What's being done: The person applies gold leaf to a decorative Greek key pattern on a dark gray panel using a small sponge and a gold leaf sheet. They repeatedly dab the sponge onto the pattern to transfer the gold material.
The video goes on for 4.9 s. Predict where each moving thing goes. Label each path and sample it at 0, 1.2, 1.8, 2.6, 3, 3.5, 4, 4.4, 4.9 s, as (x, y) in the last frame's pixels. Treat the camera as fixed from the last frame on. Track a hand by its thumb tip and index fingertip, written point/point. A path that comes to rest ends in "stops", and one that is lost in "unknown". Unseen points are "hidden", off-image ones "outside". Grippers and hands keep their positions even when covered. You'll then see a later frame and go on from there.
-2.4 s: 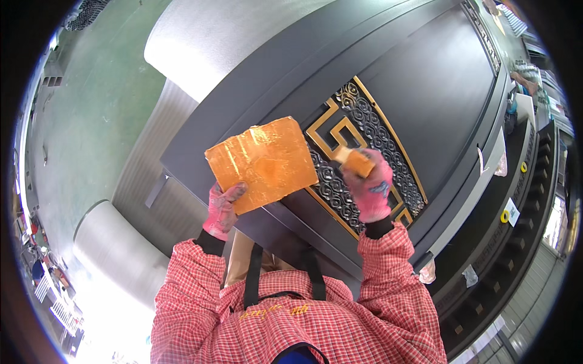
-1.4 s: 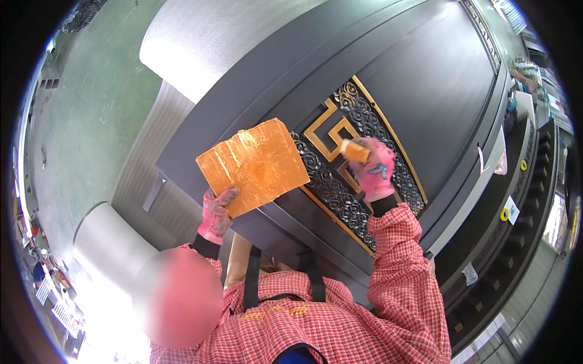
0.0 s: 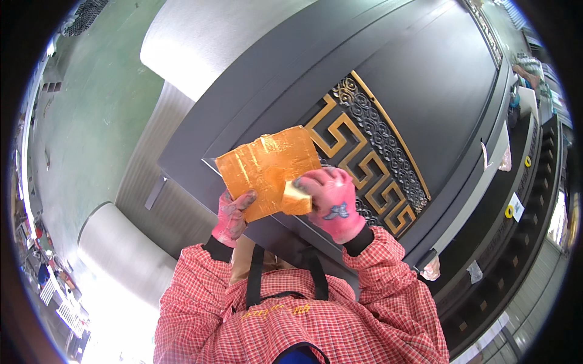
gold-coated rectangular sheet: (270, 173) (265, 170) (266, 170) (266, 170) (265, 171) (266, 168) (299, 175) (270, 145) (264, 128)
small gold-stained sponge: (297, 198) (381, 149) (371, 149) (374, 137) (375, 143) (399, 154) (327, 210) (329, 203) (348, 178)
left hand: (252, 193)/(251, 177) (248, 191)/(243, 176) (249, 192)/(244, 175) (247, 192)/(244, 176) (248, 192)/(243, 174) (249, 191)/(246, 175) (277, 196)/(278, 180) (246, 163)/(247, 149) (238, 139)/(240, 130)
right hand: (307, 196)/(305, 180) (366, 159)/(377, 148) (373, 152)/(377, 138) (373, 145)/(370, 129) (371, 151)/(371, 137) (382, 160)/(398, 147) (322, 219)/(337, 203) (320, 204)/(338, 197) (342, 177)/(356, 175)

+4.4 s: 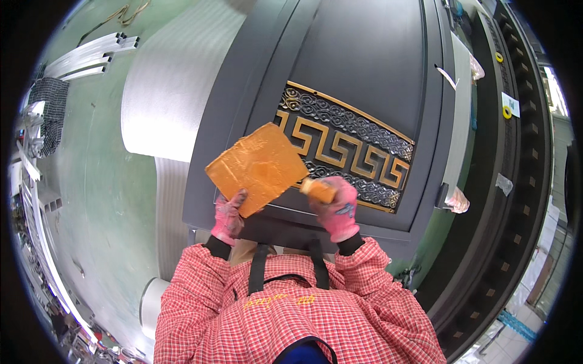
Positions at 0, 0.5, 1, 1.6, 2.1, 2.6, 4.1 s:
gold-coated rectangular sheet: (257, 169) (248, 159) (250, 159) (248, 160) (249, 160) (253, 161) (264, 178)
small gold-stained sponge: (318, 190) (331, 164) (327, 166) (349, 171) (343, 171) (363, 172) (356, 165)
left hand: (245, 190)/(243, 180) (233, 176)/(232, 168) (235, 176)/(234, 169) (232, 177)/(230, 170) (233, 176)/(231, 169) (236, 177)/(235, 169) (250, 193)/(249, 186)
right hand: (312, 194)/(323, 182) (326, 165)/(336, 158) (326, 169)/(336, 163) (338, 171)/(348, 168) (338, 171)/(348, 167) (351, 173)/(365, 168) (349, 166)/(356, 161)

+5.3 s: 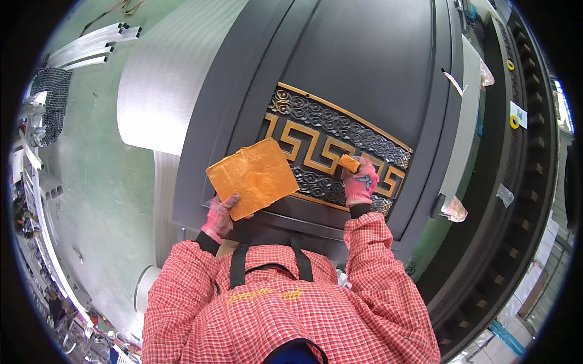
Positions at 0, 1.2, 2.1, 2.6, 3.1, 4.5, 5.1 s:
gold-coated rectangular sheet: (252, 178) (265, 175) (257, 176) (258, 175) (263, 176) (273, 171) (271, 172)
small gold-stained sponge: (349, 163) (338, 162) (335, 158) (358, 149) (359, 150) (362, 155) (366, 157)
left hand: (237, 194)/(238, 185) (249, 190)/(249, 180) (242, 191)/(242, 183) (243, 190)/(243, 183) (247, 190)/(247, 182) (257, 185)/(256, 177) (255, 186)/(256, 179)
right hand: (342, 167)/(348, 158) (329, 165)/(339, 158) (331, 160)/(340, 151) (349, 153)/(358, 145) (352, 153)/(360, 146) (353, 156)/(365, 154) (359, 160)/(369, 154)

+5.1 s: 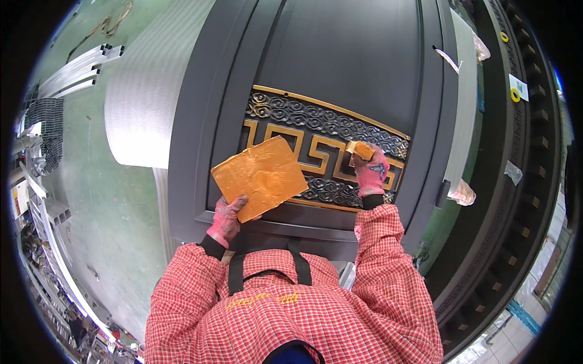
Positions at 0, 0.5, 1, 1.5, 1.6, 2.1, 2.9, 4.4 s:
small gold-stained sponge: (360, 150) (357, 159) (351, 171) (340, 163) (334, 162) (340, 158) (350, 176) (340, 177)
left hand: (244, 195)/(245, 186) (242, 196)/(243, 187) (241, 197)/(242, 188) (238, 198)/(240, 190) (238, 199)/(239, 190) (234, 200)/(234, 190) (236, 201)/(236, 191) (238, 192)/(240, 182)
right hand: (353, 154)/(362, 146) (348, 161)/(358, 154) (345, 173)/(354, 165) (334, 168)/(342, 159) (333, 165)/(340, 154) (335, 162)/(341, 152) (346, 178)/(354, 171) (336, 179)/(344, 177)

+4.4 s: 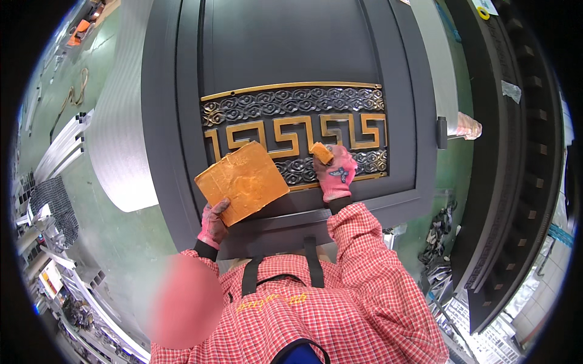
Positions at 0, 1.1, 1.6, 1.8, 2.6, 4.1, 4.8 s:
gold-coated rectangular sheet: (242, 183) (244, 183) (273, 187) (278, 198) (256, 250) (260, 252) (262, 252)
small gold-stained sponge: (321, 152) (358, 151) (307, 203) (320, 206) (342, 127) (331, 119) (340, 122)
left hand: (226, 201)/(227, 190) (230, 200)/(230, 190) (259, 208)/(257, 192) (269, 222)/(265, 206) (260, 278)/(253, 265) (264, 278)/(257, 266) (264, 278)/(261, 263)
right hand: (317, 155)/(325, 150) (347, 154)/(359, 148) (306, 208)/(308, 193) (320, 214)/(322, 198) (342, 138)/(341, 123) (337, 124)/(329, 111) (344, 123)/(335, 114)

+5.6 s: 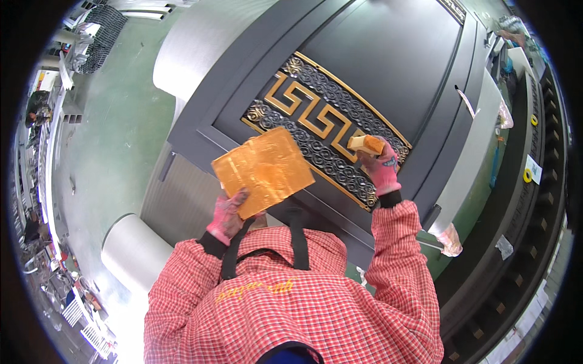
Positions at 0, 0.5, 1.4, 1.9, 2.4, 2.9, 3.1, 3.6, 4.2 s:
gold-coated rectangular sheet: (263, 171) (280, 163) (258, 163) (261, 163) (260, 165) (263, 167) (263, 167) (263, 169) (273, 169)
small gold-stained sponge: (366, 144) (307, 171) (362, 143) (367, 135) (379, 139) (379, 144) (383, 149) (384, 150) (387, 147)
left hand: (244, 189)/(247, 184) (264, 177)/(267, 169) (242, 178)/(246, 173) (245, 178)/(248, 173) (244, 181)/(248, 177) (246, 183)/(249, 178) (247, 183)/(249, 178) (247, 185)/(249, 178) (256, 185)/(258, 179)
right hand: (356, 151)/(365, 140) (308, 177)/(308, 159) (363, 143)/(368, 134) (367, 141)/(371, 130) (375, 143)/(378, 130) (381, 149)/(378, 136) (385, 152)/(382, 141) (383, 155)/(382, 143) (380, 153)/(387, 144)

